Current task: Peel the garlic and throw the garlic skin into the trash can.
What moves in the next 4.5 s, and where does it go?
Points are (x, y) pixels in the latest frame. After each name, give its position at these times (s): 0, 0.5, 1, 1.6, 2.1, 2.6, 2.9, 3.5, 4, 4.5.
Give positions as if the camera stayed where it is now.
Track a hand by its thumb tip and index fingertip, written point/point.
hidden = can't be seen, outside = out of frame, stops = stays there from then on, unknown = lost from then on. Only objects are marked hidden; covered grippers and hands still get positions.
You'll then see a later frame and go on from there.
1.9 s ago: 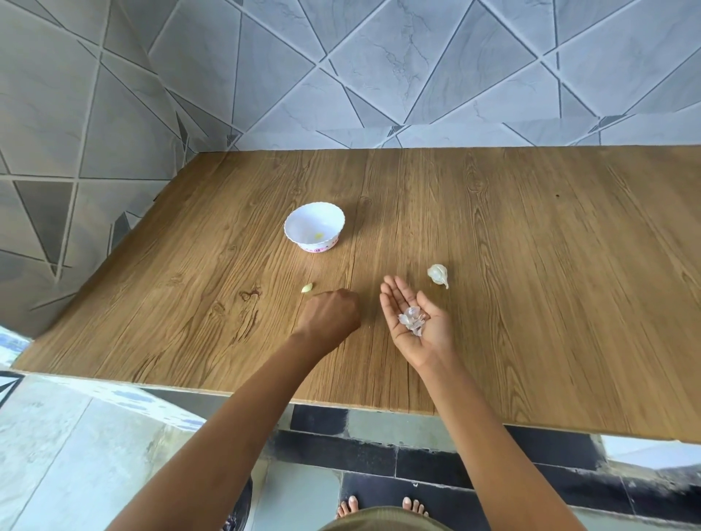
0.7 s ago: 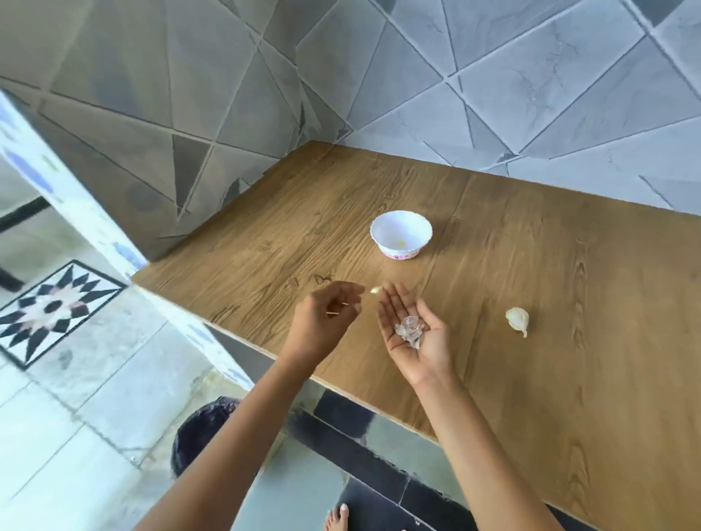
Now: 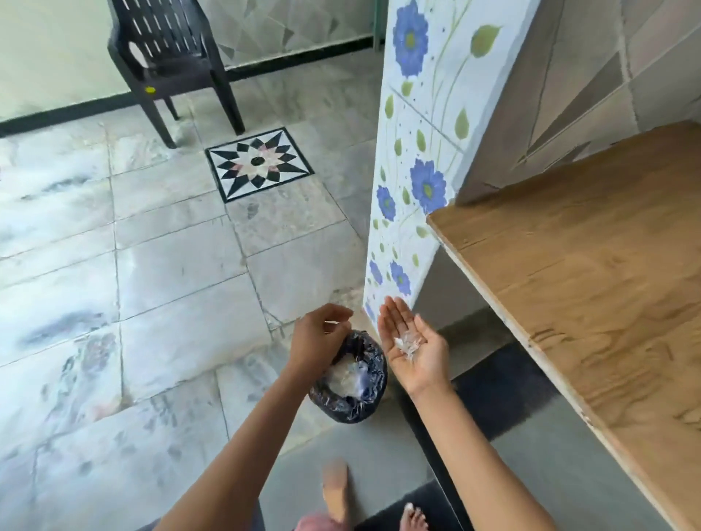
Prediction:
first bunch of papery garlic skins: (407, 344) (367, 353) hidden hidden hidden hidden hidden hidden hidden hidden
left hand: (345, 324)/(353, 315) (334, 354)/(339, 350) (360, 357)/(366, 350) (346, 360)/(344, 355) (354, 338)/(345, 312) outside outside outside outside outside
right hand: (410, 317)/(391, 302) (369, 341)/(357, 336) (370, 346)/(357, 356) (364, 341)/(356, 346) (400, 337)/(407, 319) outside outside outside outside outside

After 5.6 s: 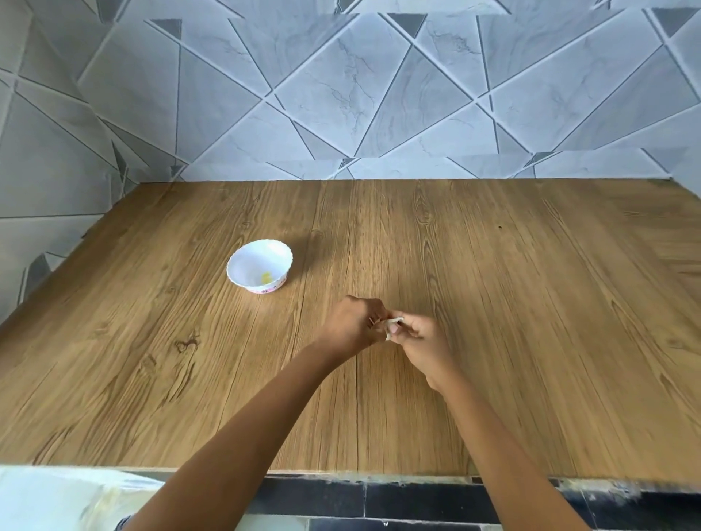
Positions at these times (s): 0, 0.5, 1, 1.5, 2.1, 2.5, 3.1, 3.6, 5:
partial white garlic bulb: (390, 325) (386, 302) stops
pale garlic clove: hidden (347, 307) (319, 354) (321, 353) (347, 326) (361, 314) (369, 314) (363, 308) (304, 369)
left hand: (381, 328)/(384, 314) (340, 302)/(347, 301) (319, 354)/(319, 353) (316, 355)/(319, 349) (342, 326)/(343, 323) (355, 315)/(359, 313) (366, 315)/(369, 310) (361, 306)/(361, 305) (302, 371)/(306, 364)
right hand: (391, 325)/(379, 321) (384, 299)/(384, 297) (362, 338)/(359, 324) (322, 358)/(318, 352) (345, 331)/(343, 329) (361, 315)/(359, 315) (375, 300)/(368, 316) (362, 308)/(363, 302) (326, 370)/(335, 360)

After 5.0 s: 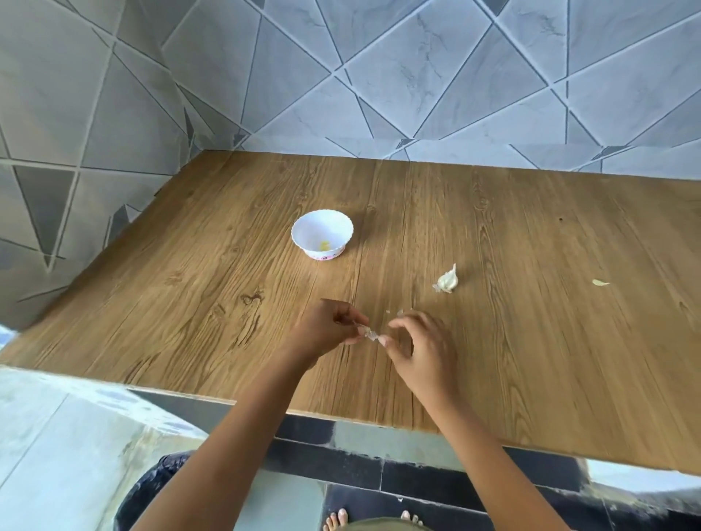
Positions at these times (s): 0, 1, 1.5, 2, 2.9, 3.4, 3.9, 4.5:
pale garlic clove: (365, 331) (374, 332) (385, 315) (386, 309) (393, 318) (389, 317) (384, 310) (387, 306)
left hand: (362, 333)/(366, 327) (366, 332)/(371, 328) (377, 311)/(378, 317) (380, 306)/(377, 319) (384, 317)/(388, 319) (380, 318)/(382, 316) (374, 310)/(376, 311) (378, 305)/(379, 307)
right hand: (384, 334)/(392, 327) (375, 340)/(374, 328) (389, 309)/(389, 336) (389, 306)/(389, 325) (400, 322)/(391, 329) (390, 321)/(388, 314) (406, 312)/(406, 306) (441, 297)/(439, 286)

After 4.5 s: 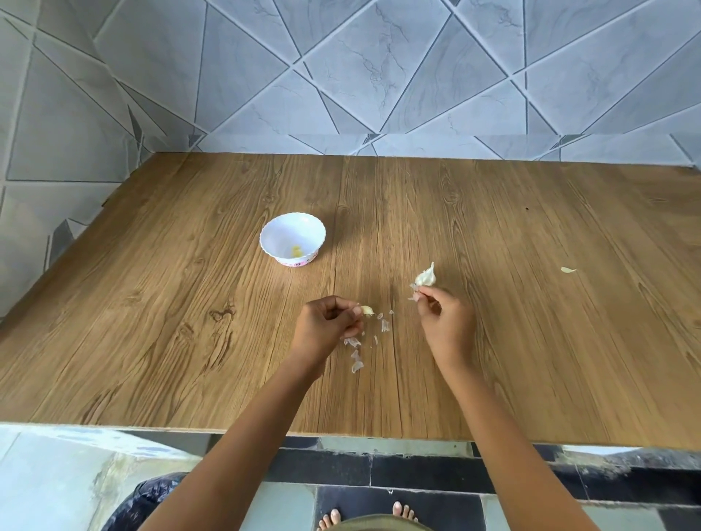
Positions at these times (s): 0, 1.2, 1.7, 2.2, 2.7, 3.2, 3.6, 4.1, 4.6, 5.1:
pale garlic clove: (367, 311) (368, 332) (372, 328) (374, 329) (385, 316) (381, 321) (377, 321) (370, 324) stops
left hand: (357, 311)/(358, 313) (358, 328)/(363, 330) (365, 326)/(368, 320) (364, 325)/(367, 325) (356, 324)/(360, 330) (377, 319)/(381, 307) (369, 316)/(376, 312) (364, 319)/(369, 317) (359, 323)/(365, 319) (357, 325)/(362, 318)
right hand: (420, 297)/(418, 286) (365, 337)/(359, 342) (371, 334)/(370, 329) (372, 336)/(368, 337) (385, 321)/(377, 329) (381, 318)/(374, 336) (378, 319)/(370, 336) (369, 326)/(366, 323) (371, 319)/(372, 330) (368, 328)/(366, 322)

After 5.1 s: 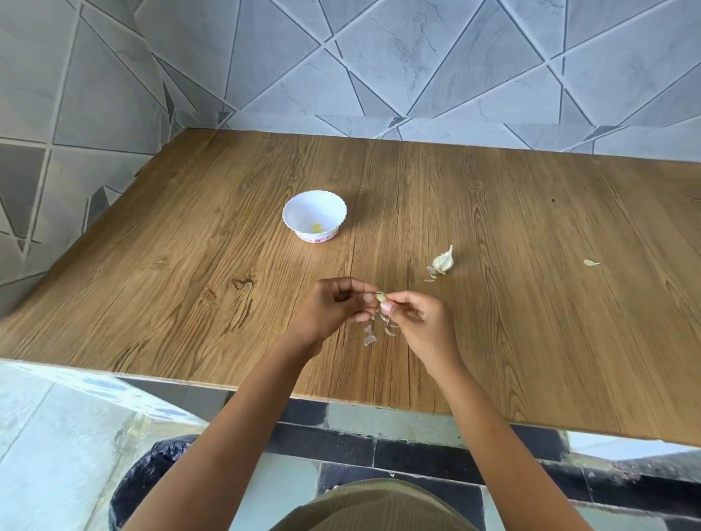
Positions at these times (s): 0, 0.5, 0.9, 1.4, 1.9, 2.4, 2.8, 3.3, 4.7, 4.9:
pale garlic clove: (381, 298) (384, 297) (382, 304) (353, 287) (297, 274) stops
second bunch of papery garlic skins: (373, 330) (373, 330) (373, 330) (373, 330) (373, 330) (373, 330) (373, 330) (373, 330) (430, 325) (432, 322)
left hand: (373, 299)/(378, 293) (363, 290)/(365, 292) (377, 298)/(382, 296) (349, 287)/(349, 283) (292, 272)/(293, 267) (395, 285)/(414, 282) (399, 279)/(429, 276) (370, 293)/(396, 298) (422, 310)/(441, 308) (420, 309)/(433, 309)
right hand: (384, 304)/(382, 297) (387, 302)/(382, 302) (381, 307)/(377, 316) (393, 310)/(388, 293) (383, 327)/(406, 296) (446, 318)/(454, 295) (460, 302)/(458, 287) (465, 298)/(449, 285) (425, 303)/(406, 288) (430, 297)/(420, 287)

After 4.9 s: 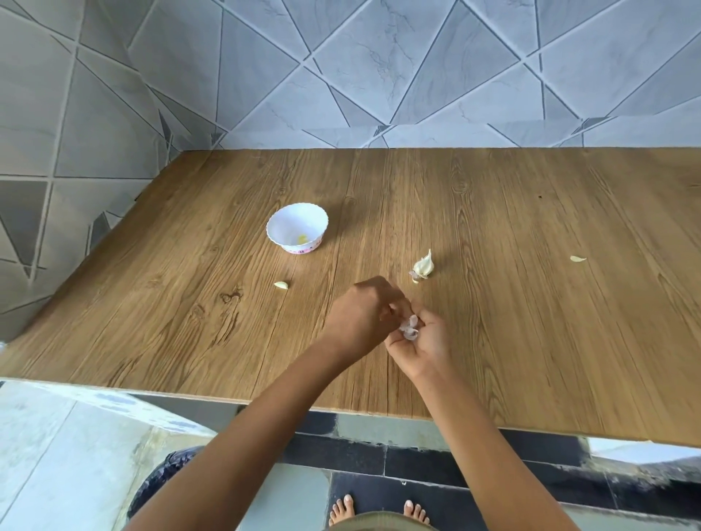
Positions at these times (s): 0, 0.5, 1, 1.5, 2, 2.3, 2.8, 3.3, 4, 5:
second bunch of papery garlic skins: (410, 327) (420, 328) (427, 331) (418, 332) (397, 328) (400, 325) (403, 330) (411, 336) (394, 330) (215, 380)
left hand: (393, 315)/(406, 314) (332, 337)/(361, 324) (341, 348)/(372, 342) (360, 345)/(364, 341) (385, 316)/(400, 315) (348, 310)/(361, 308) (349, 338)/(347, 335) (353, 354)/(350, 350) (388, 310)/(390, 305) (95, 457)/(90, 441)
right hand: (408, 302)/(394, 293) (418, 298)/(394, 286) (426, 300)/(402, 288) (417, 303)/(392, 292) (392, 299)/(382, 289) (400, 296)/(377, 283) (399, 301)/(377, 290) (408, 307)/(385, 294) (390, 302)/(382, 299) (173, 362)/(133, 379)

